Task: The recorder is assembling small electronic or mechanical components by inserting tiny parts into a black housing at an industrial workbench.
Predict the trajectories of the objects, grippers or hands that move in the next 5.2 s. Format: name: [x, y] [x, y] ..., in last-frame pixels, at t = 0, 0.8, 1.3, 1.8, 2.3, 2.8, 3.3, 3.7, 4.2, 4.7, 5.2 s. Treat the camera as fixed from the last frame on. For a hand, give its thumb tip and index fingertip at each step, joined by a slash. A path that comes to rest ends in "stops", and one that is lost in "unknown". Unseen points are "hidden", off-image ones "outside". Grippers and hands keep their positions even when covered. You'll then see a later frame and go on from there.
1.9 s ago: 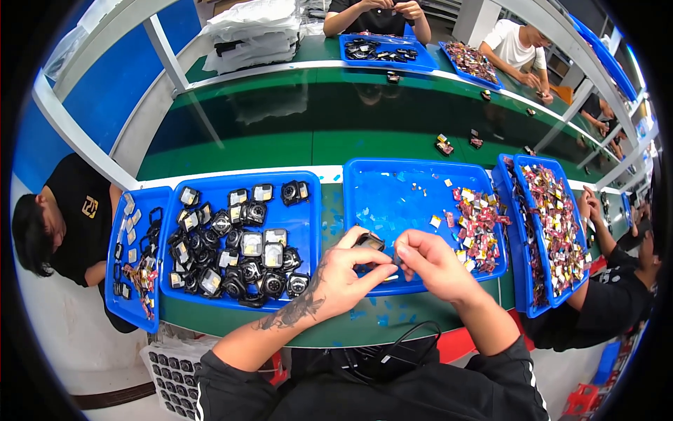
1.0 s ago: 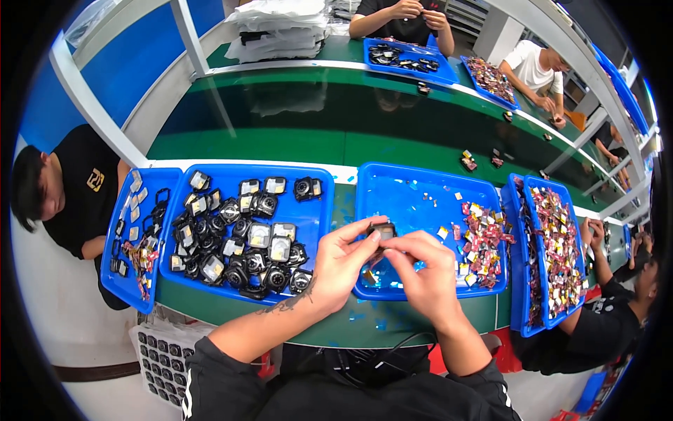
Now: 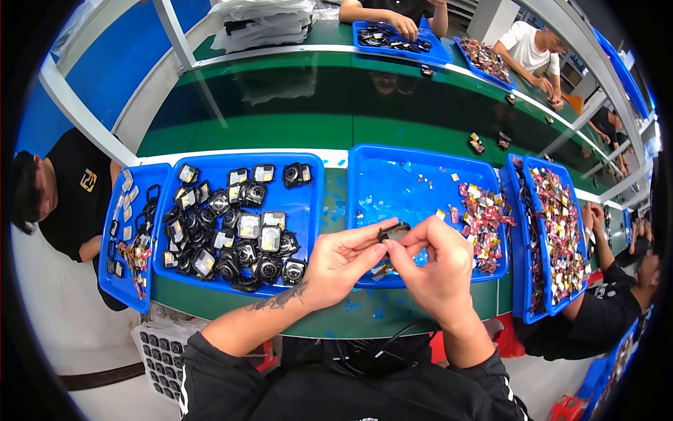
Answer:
black plastic housing: [394, 232] [385, 225] [389, 244] [398, 226] [390, 231] [411, 124] [453, 134] stops
red circuit board with battery: [385, 263] [394, 254] [400, 251] [401, 236] [391, 235] [405, 121] [449, 131] stops
black plastic housing: [298, 174] [298, 174] [298, 174] [298, 174] [298, 174] [299, 182] [300, 191] [301, 197] [306, 186] [357, 209] [363, 236]
red circuit board with battery: hidden hidden hidden hidden hidden hidden hidden hidden hidden [407, 247] [398, 260]
left hand: [383, 251]/[392, 221] [376, 246]/[390, 225] [387, 259]/[391, 252] [386, 257]/[392, 228] [382, 250]/[385, 220] [302, 183]/[302, 151] [297, 186]/[289, 168] [306, 211]/[293, 185] [284, 159]/[308, 161] [380, 250]/[390, 225] [393, 266]/[388, 254]
right hand: [397, 247]/[411, 247] [394, 257]/[399, 242] [408, 250]/[408, 249] [400, 246]/[418, 241] [395, 240]/[414, 225] [404, 134]/[416, 121] [453, 126]/[455, 121] [451, 213]/[448, 199] [462, 231]/[465, 227] [434, 242]/[435, 240] [400, 247]/[396, 254]

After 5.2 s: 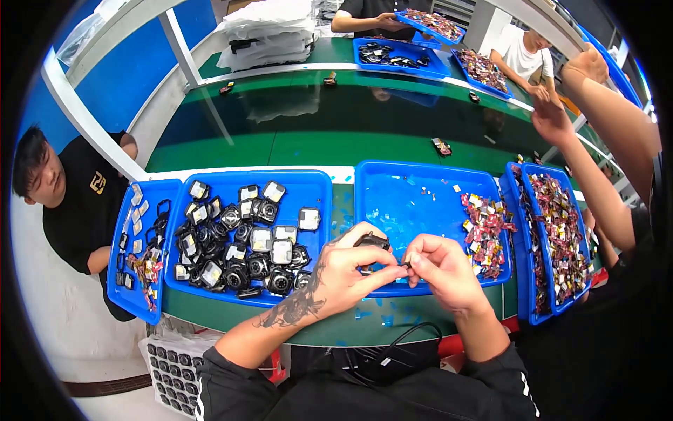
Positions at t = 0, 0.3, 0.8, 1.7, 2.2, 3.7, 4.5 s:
black plastic housing: [371, 245] [378, 247] [363, 246] [375, 235] [360, 231] [400, 238] [398, 236]
red circuit board with battery: [405, 267] [408, 270] [393, 249] [394, 255] [393, 260] [395, 257] [402, 259]
left hand: [400, 273]/[395, 262] [400, 277]/[399, 267] [381, 257]/[381, 251] [379, 240]/[375, 224] [367, 233]/[361, 218] [391, 256]/[395, 231] [386, 247]/[387, 221]
right hand: [406, 256]/[403, 262] [408, 255]/[402, 265] [404, 250]/[403, 245] [396, 274]/[395, 264] [401, 261]/[398, 250] [403, 249]/[408, 249] [413, 265]/[420, 255]

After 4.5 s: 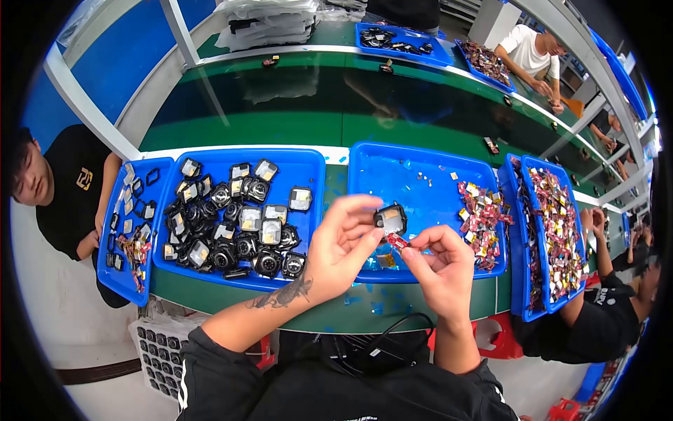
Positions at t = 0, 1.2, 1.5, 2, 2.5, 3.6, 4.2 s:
black plastic housing: [390, 220] [398, 230] [394, 231] [388, 185] [413, 125] [471, 139] [471, 139]
red circuit board with battery: [394, 244] [396, 238] [393, 237] [381, 194] [407, 119] [467, 133] [467, 133]
black plastic housing: [301, 199] [301, 199] [301, 199] [301, 199] [301, 199] [389, 229] [356, 225]
left hand: [377, 230]/[380, 203] [389, 253]/[399, 231] [388, 250]/[396, 220] [370, 233]/[355, 191] unknown
right hand: [405, 251]/[412, 242] [401, 248]/[418, 238] [401, 248]/[418, 239] [398, 195]/[405, 160] [412, 131]/[424, 115] [457, 216]/[466, 204] [490, 199]/[479, 197]

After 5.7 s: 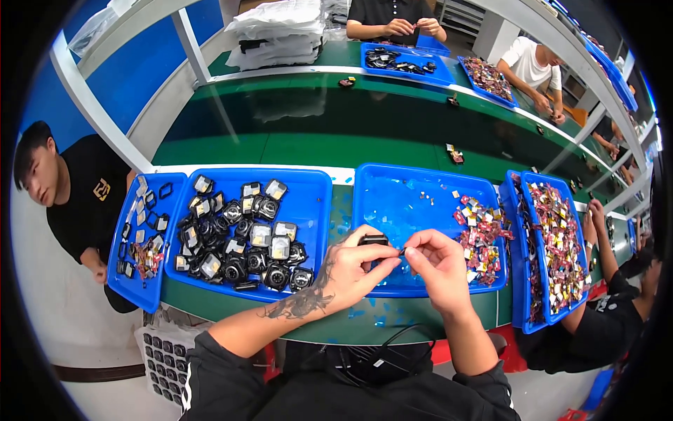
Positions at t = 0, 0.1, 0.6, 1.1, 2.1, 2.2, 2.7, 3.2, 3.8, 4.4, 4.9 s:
black plastic housing: [373, 242] [374, 241] [373, 243] [378, 243] [399, 237] [399, 237] [405, 246] [400, 234] [398, 252] [403, 247] [402, 143]
red circuit board with battery: [403, 254] [403, 256] [398, 256] [407, 263] [401, 253] [400, 254] [405, 261] [404, 261] [404, 267] [399, 262] [396, 143]
left hand: [394, 263]/[394, 250] [394, 265]/[393, 256] [391, 264]/[390, 257] [386, 252]/[395, 236] [388, 256]/[396, 230] [387, 256]/[395, 229] [390, 265]/[400, 236] [379, 257]/[403, 241] [390, 270]/[400, 262] [392, 265]/[401, 246] [281, 254]/[280, 229]
right hand: [407, 251]/[408, 247] [404, 255]/[406, 252] [405, 262]/[408, 259] [418, 255]/[417, 247] [401, 251]/[404, 246] [401, 251]/[403, 245] [408, 249]/[420, 246] [408, 264]/[412, 255] [409, 270]/[417, 255] [406, 257]/[431, 226] [403, 150]/[412, 134]

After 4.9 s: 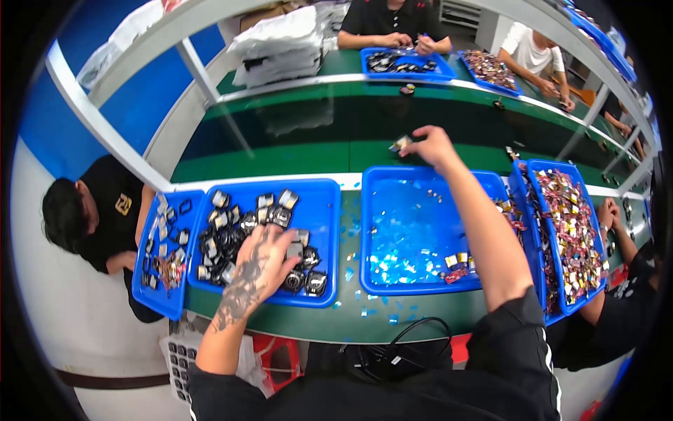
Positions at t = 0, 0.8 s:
black plastic housing: [404, 144] [421, 149]
red circuit board with battery: [397, 145] [414, 148]
black plastic housing: [301, 238] [349, 209]
left hand: [294, 260]/[291, 236] [352, 204]/[353, 202]
right hand: [406, 151]/[415, 134] [451, 267]/[457, 260]

